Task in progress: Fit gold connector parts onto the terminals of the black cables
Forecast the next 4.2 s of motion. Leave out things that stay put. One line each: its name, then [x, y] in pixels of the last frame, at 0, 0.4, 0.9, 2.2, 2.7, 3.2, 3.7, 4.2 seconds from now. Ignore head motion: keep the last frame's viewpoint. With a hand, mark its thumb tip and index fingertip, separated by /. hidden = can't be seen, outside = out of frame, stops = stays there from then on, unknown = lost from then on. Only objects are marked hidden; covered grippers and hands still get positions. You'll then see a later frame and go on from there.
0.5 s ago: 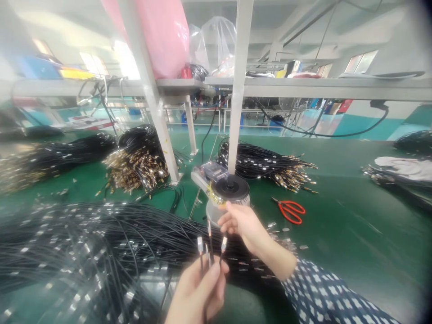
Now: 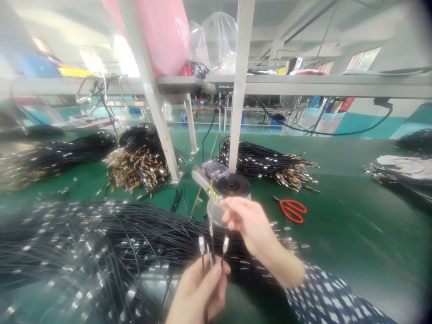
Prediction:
small bunch of black cables: [211, 251] [212, 251] [208, 250] [223, 257] [217, 272] [207, 270] stops
gold tape piece: hidden [227, 200] [229, 211] [250, 237] [241, 240] [241, 256] [237, 262] [236, 264]
gold tape piece: hidden [237, 194] hidden hidden hidden [241, 246] stops
left hand: [224, 259]/[230, 270] [225, 259]/[228, 270] [222, 258]/[226, 267] [236, 263]/[237, 265] [238, 272]/[235, 272] [235, 274]/[228, 256] [237, 276]/[231, 257] [237, 276]/[232, 257]
right hand: [227, 197]/[222, 203] [228, 203]/[228, 200] [229, 209]/[233, 203] [248, 244]/[251, 244] [242, 259]/[242, 243] [240, 267]/[244, 275] stops

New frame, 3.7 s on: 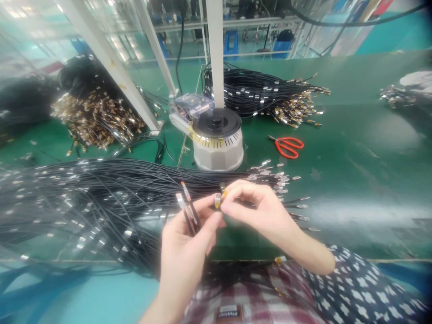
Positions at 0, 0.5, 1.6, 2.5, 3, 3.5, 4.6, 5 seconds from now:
small bunch of black cables: [191, 213] [192, 214] [188, 205] [194, 209] [204, 209] [202, 214] [206, 201] [201, 217]
gold tape piece: [223, 186] [223, 187] [223, 185] [219, 189] [220, 183] [215, 185] [233, 199] [228, 205]
left hand: [222, 213]/[216, 197] [222, 213]/[217, 198] [217, 208]/[211, 212] [222, 214]/[217, 224] [228, 210]/[231, 220] [228, 214]/[221, 204] [220, 205]/[219, 196] [227, 210]/[220, 201]
right hand: [222, 206]/[227, 211] [222, 204]/[227, 210] [221, 201]/[221, 209] [215, 215]/[218, 212] [218, 199]/[220, 197] [221, 210]/[221, 214] [233, 200]/[234, 207] [229, 207]/[232, 211]

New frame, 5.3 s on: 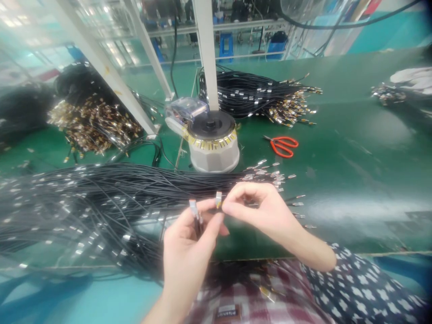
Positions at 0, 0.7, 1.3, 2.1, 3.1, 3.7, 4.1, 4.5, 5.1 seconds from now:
small bunch of black cables: [198, 220] [199, 222] [194, 213] [195, 209] [197, 212] [203, 204] [208, 203] [209, 202] [206, 200]
gold tape piece: [219, 204] [220, 205] [215, 203] [215, 203] [216, 205] [271, 230] stops
left hand: [222, 214]/[215, 203] [223, 216]/[218, 206] [216, 206]/[213, 206] [217, 207]/[216, 215] [222, 211]/[217, 216] [224, 217]/[222, 212] [222, 214]/[229, 220] [223, 211]/[228, 215] [219, 205]/[221, 205]
right hand: [223, 206]/[226, 212] [221, 206]/[226, 210] [220, 204]/[222, 213] [219, 201]/[219, 212] [221, 204]/[224, 213] [233, 195]/[228, 209] [215, 204]/[220, 211] [218, 195]/[228, 203] [233, 110]/[233, 120]

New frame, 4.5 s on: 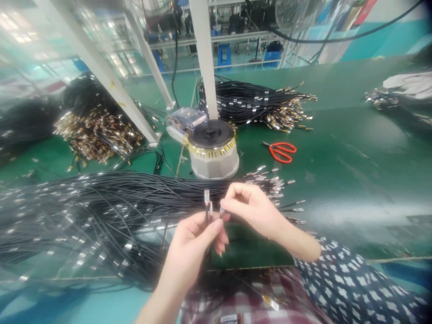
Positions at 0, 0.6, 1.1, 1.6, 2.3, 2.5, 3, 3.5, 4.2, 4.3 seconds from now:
small bunch of black cables: [210, 210] [207, 207] [207, 207] [196, 207] [194, 213] [197, 213] [204, 210] stops
gold tape piece: hidden hidden hidden [229, 151] [222, 199] [221, 206] [215, 210] [213, 209] stops
left hand: [225, 218]/[229, 222] [221, 212]/[222, 212] [222, 212]/[223, 212] [212, 209]/[210, 205] [216, 212]/[212, 220] [219, 214]/[214, 217] [216, 215]/[215, 214] [211, 213]/[209, 218] stops
right hand: [219, 202]/[228, 210] [232, 118]/[232, 127] [232, 115]/[231, 120] [230, 152]/[230, 151] [228, 209]/[218, 202] [221, 214]/[222, 217] [221, 211]/[223, 217] [217, 212]/[219, 216] [215, 209]/[217, 214] [215, 209]/[217, 214]

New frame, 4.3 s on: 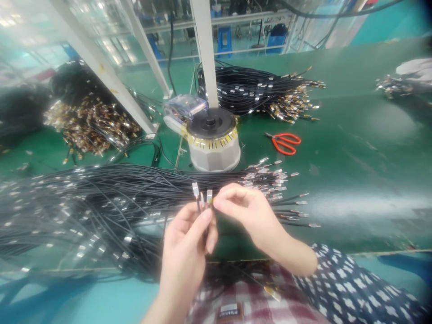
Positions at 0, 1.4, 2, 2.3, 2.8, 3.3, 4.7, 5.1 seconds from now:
small bunch of black cables: [201, 202] [186, 209] [189, 209] [190, 209] [190, 210] [193, 209] [200, 209] [205, 209]
gold tape piece: hidden hidden hidden hidden hidden hidden [222, 195] [213, 207]
right hand: [215, 203]/[217, 208] [215, 202]/[221, 208] [223, 194]/[212, 197] [214, 202]/[214, 201] [210, 197]/[214, 207] [210, 197]/[213, 204] [225, 188]/[227, 189] [217, 204]/[231, 198]

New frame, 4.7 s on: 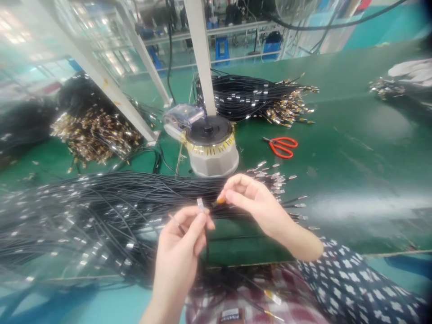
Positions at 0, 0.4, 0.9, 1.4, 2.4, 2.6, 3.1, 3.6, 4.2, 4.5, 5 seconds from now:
small bunch of black cables: [199, 214] [205, 214] [204, 213] [204, 210] [209, 212] [209, 216] [201, 237] [222, 217] [218, 213] stops
gold tape piece: [221, 200] [212, 212] [208, 211] [206, 209] [211, 210] [211, 213] [232, 251] hidden hidden hidden hidden
left hand: [207, 213]/[207, 216] [214, 217]/[210, 216] [214, 217]/[209, 216] [207, 209]/[210, 218] [218, 215]/[214, 218] [219, 219]/[212, 224] [230, 252]/[230, 255] [229, 218]/[235, 224] [225, 216]/[228, 215] unknown
right hand: [223, 193]/[225, 194] [215, 209]/[230, 202] [210, 210]/[227, 205] [208, 210]/[225, 207] [213, 207]/[230, 203] [213, 212]/[230, 204] [219, 230]/[221, 221] [217, 207]/[221, 217] [236, 119]/[235, 128] [228, 120]/[231, 125] [231, 121]/[236, 118]

